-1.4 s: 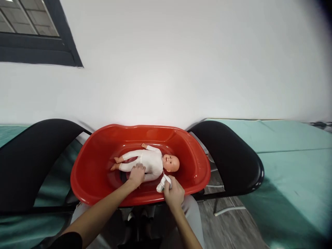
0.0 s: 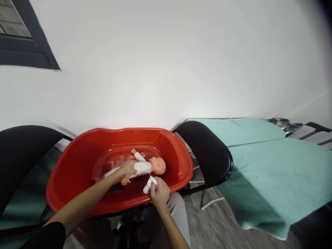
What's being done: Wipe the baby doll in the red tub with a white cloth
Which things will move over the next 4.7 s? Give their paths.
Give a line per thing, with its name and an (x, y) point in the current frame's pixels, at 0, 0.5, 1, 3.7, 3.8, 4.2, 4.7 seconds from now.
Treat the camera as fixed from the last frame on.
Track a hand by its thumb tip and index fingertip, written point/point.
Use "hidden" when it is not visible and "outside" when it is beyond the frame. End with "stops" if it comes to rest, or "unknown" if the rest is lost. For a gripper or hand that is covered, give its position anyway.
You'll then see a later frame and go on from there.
baby doll with white body: (139, 168) (137, 168) (135, 169) hidden (132, 165) hidden hidden
white cloth: (150, 184) (150, 183) (163, 162) hidden hidden hidden (152, 174)
right hand: (156, 182)/(153, 179) (155, 180)/(153, 179) (169, 154)/(166, 158) unknown

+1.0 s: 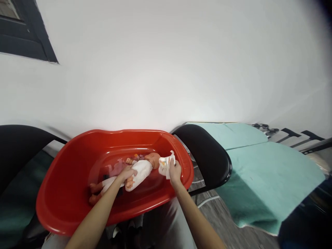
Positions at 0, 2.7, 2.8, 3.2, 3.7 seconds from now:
white cloth: (166, 165) hidden hidden hidden (155, 179)

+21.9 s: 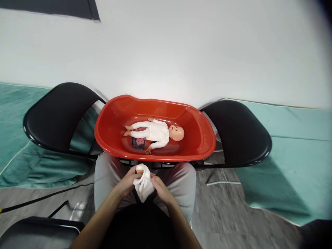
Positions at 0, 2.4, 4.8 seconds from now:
white cloth: (144, 183) (154, 184) (175, 131)
left hand: (147, 175)/(147, 172) (153, 180)/(154, 181) unknown
right hand: (150, 178)/(141, 177) (155, 181)/(154, 177) (174, 136)/(170, 133)

